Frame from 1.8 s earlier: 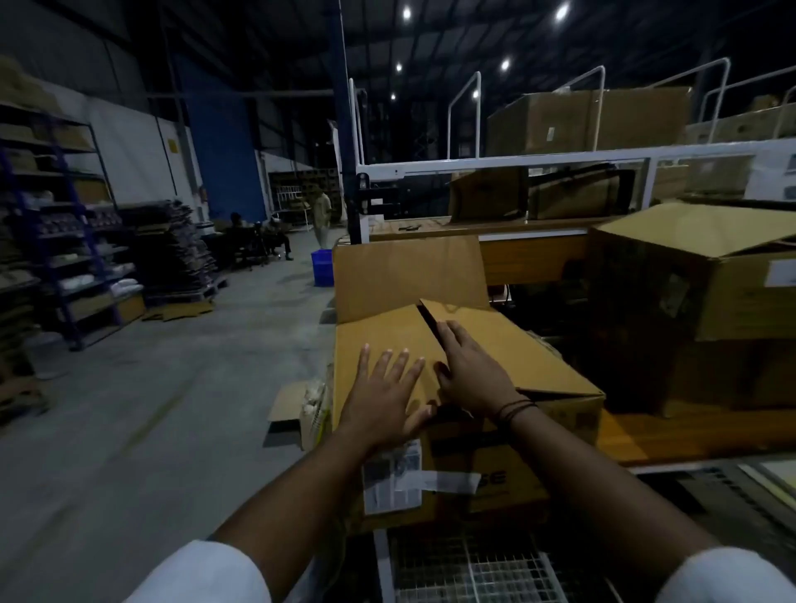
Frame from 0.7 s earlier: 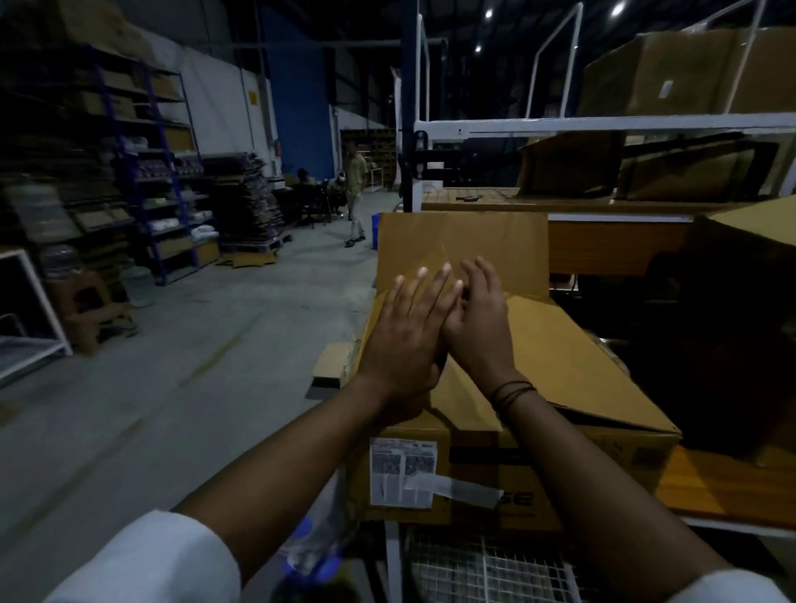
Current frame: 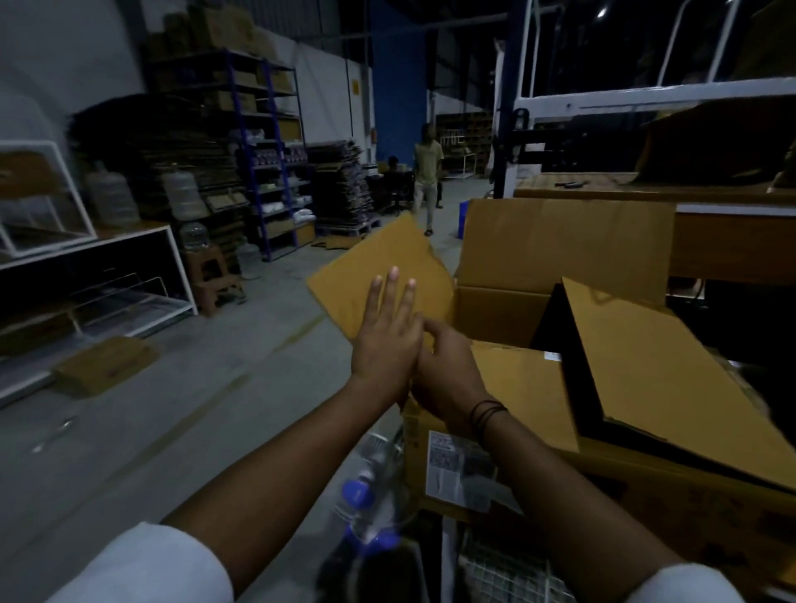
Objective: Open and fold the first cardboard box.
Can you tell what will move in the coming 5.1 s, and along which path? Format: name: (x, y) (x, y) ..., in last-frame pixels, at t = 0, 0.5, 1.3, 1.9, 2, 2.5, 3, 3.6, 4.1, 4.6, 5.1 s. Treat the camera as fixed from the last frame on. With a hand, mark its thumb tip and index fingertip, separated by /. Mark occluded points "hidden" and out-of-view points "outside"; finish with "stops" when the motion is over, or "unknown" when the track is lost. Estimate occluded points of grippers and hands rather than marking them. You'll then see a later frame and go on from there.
large brown cardboard box: (553, 385) (552, 393) (566, 384) (553, 380) (551, 382) (563, 390) (594, 413) (568, 464) (555, 435) (555, 417) (562, 406)
left hand: (412, 330)/(406, 313) (392, 377)/(402, 366) (702, 421)/(700, 407) (736, 429)/(708, 405) (690, 407)/(662, 385) (589, 350)/(560, 333) (615, 270)/(592, 269) (619, 464)/(593, 470) (521, 528)/(544, 442) (532, 510)/(527, 438) (513, 494)/(494, 437)
right hand: (413, 335)/(405, 323) (418, 379)/(424, 365) (703, 401)/(719, 358) (761, 430)/(763, 428) (742, 422)/(747, 418) (600, 367)/(604, 354) (620, 286)/(629, 280) (645, 484)/(655, 506) (576, 538)/(575, 457) (549, 515)/(564, 456) (644, 529)/(684, 491)

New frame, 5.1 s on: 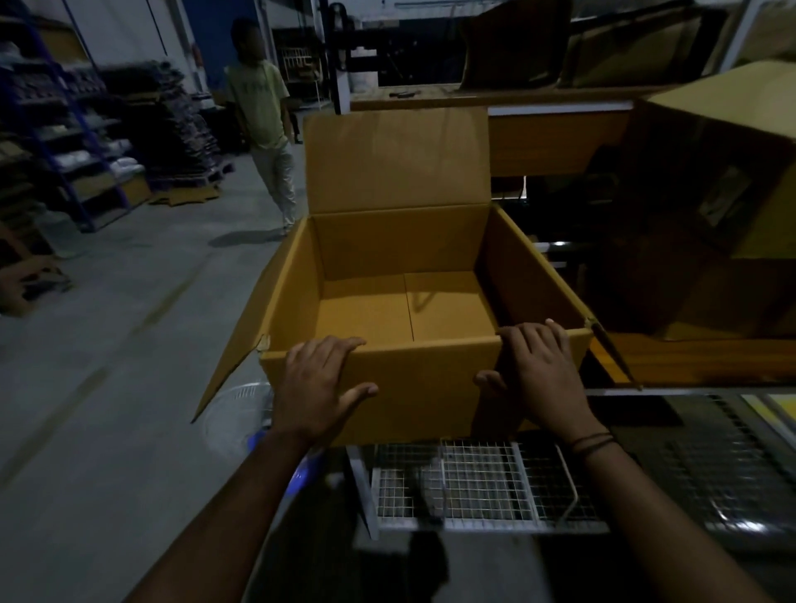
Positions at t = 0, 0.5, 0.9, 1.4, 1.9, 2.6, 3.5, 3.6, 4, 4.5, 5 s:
large brown cardboard box: (408, 298) (417, 289) (419, 292) (412, 305) (412, 302) (427, 300) (422, 294) stops
left hand: (377, 382)/(357, 341) (376, 364)/(357, 330) (385, 357)/(360, 327) (497, 347)/(474, 319) (497, 346)/(473, 317) (354, 342)/(295, 322) (399, 333)/(371, 333) (400, 333)/(370, 334) (399, 334)/(370, 335) (391, 338)/(367, 332) (390, 338)/(367, 328)
right hand: (478, 375)/(502, 339) (473, 363)/(500, 334) (470, 359)/(495, 330) (487, 333)/(539, 308) (495, 334)/(534, 316) (343, 358)/(359, 325) (419, 339)/(442, 331) (419, 338)/(443, 332) (423, 340)/(444, 333) (464, 338)/(491, 334) (463, 337)/(487, 336)

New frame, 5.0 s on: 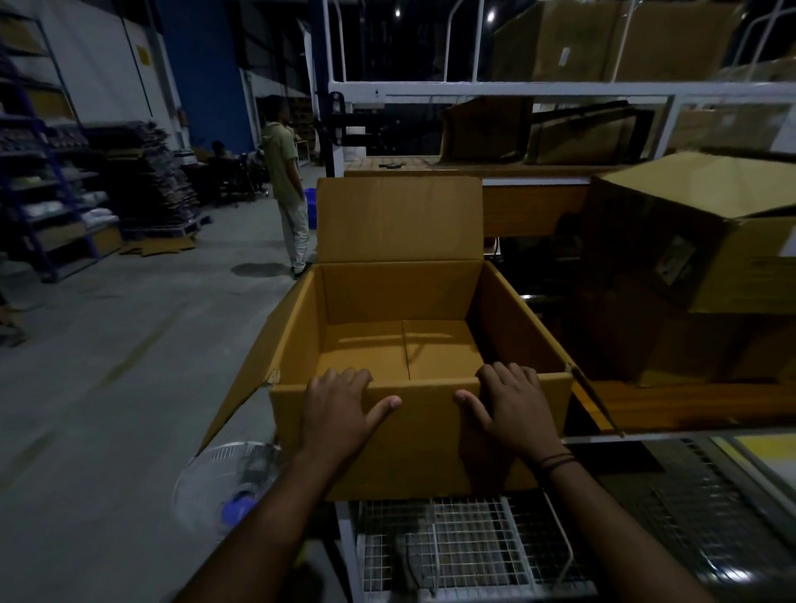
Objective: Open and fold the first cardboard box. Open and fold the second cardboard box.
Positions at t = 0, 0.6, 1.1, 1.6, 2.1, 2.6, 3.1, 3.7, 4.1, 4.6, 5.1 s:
large brown cardboard box: (408, 342) (417, 403) stops
yellowish cardboard box with two white labels: (703, 230) (703, 230) (703, 230) (703, 230) outside outside outside outside outside (635, 221) (467, 268)
left hand: (395, 391)/(369, 382) (457, 446)/(416, 379) (620, 426)/(594, 365) (773, 299)/(775, 234) (766, 260)/(783, 198) (668, 251)/(686, 199) (644, 251)/(645, 202) (674, 257)/(647, 198) (640, 255)/(615, 191) (504, 266)/(470, 201) (385, 318)/(335, 253)
right hand: (463, 388)/(484, 386) (478, 445)/(495, 388) (619, 405)/(651, 361) outside outside outside outside outside outside (671, 290)/(746, 237) (537, 320)/(587, 261)

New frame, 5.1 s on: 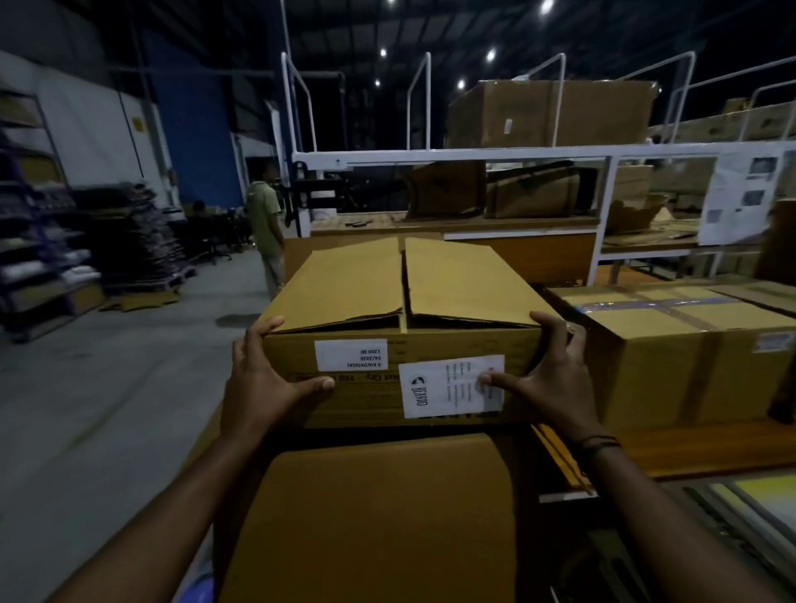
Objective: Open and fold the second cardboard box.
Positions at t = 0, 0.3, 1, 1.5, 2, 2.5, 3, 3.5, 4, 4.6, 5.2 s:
yellowish cardboard box with two white labels: (404, 333) (370, 351) (371, 377) (369, 373) (390, 378) (393, 380) (396, 379) (393, 378) (394, 377) (396, 375) (342, 381)
left hand: (333, 384)/(281, 320) (304, 413)/(246, 355) (391, 414)/(374, 390) (390, 397)/(388, 359) (500, 395)/(496, 381) (537, 392)/(522, 369) (538, 381)/(518, 363) (532, 375)/(513, 359) (468, 369)/(455, 356) (352, 372)/(342, 344) (245, 387)/(241, 358)
right hand: (483, 380)/(529, 318) (450, 389)/(488, 325) (413, 420)/(424, 435) (423, 393)/(425, 360) (518, 377)/(514, 357) (533, 385)/(523, 376) (538, 380)/(528, 372) (533, 374)/(523, 366) (499, 350)/(493, 334) (345, 358)/(339, 334) (241, 377)/(235, 365)

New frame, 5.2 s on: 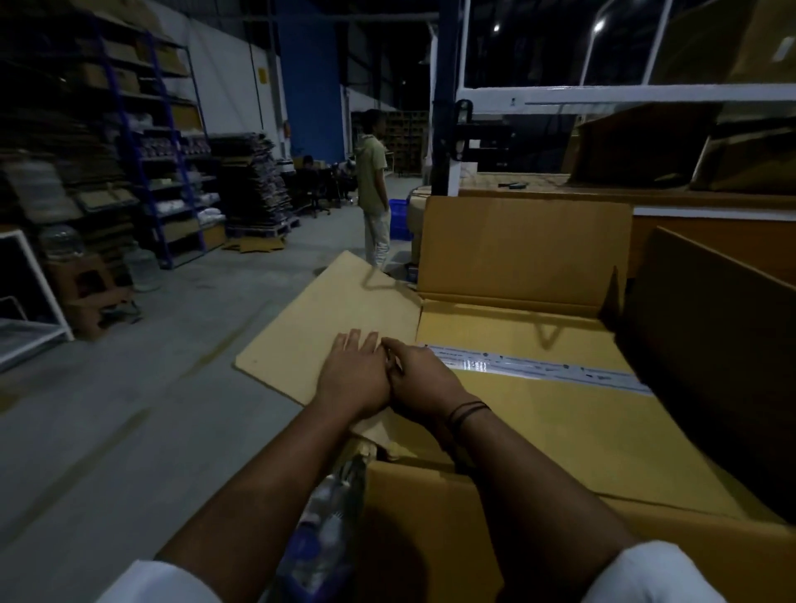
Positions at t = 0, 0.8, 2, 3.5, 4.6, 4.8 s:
yellowish cardboard box with two white labels: (504, 385) (527, 386) (594, 406) (594, 470) (605, 491) (591, 482)
left hand: (393, 372)/(387, 336) (404, 352)/(397, 333) (567, 286)/(534, 313) (561, 585)/(532, 460) (518, 472)/(466, 370) (490, 460)/(414, 378)
right hand: (393, 362)/(383, 344) (467, 357)/(479, 338) (577, 300)/(587, 326) (535, 577)/(551, 475) (531, 576)/(560, 470) (530, 576)/(560, 468)

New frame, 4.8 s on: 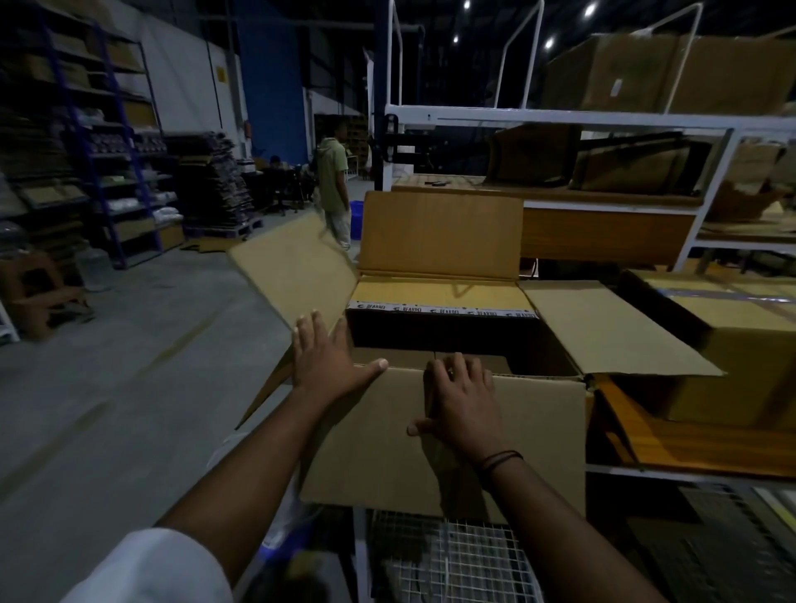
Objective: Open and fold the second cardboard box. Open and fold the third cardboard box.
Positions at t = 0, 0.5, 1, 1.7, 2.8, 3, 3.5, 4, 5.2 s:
yellowish cardboard box with two white labels: (448, 367) (442, 369) (441, 366) (435, 351) (435, 293) (437, 295) (435, 296) (435, 299) (473, 313)
left hand: (386, 359)/(338, 312) (400, 365)/(357, 362) (401, 361)/(352, 370) (421, 341)/(398, 351) (424, 270)/(426, 241) (427, 280)/(430, 245) (387, 274)/(388, 239) (415, 272)/(416, 237) (717, 348)/(710, 291)
right hand: (408, 426)/(432, 362) (390, 428)/(411, 364) (385, 411)/(405, 372) (436, 345)/(448, 355) (447, 270)/(453, 240) (435, 271)/(435, 247) (488, 275)/(486, 243) (495, 281)/(498, 249) (762, 357)/(777, 319)

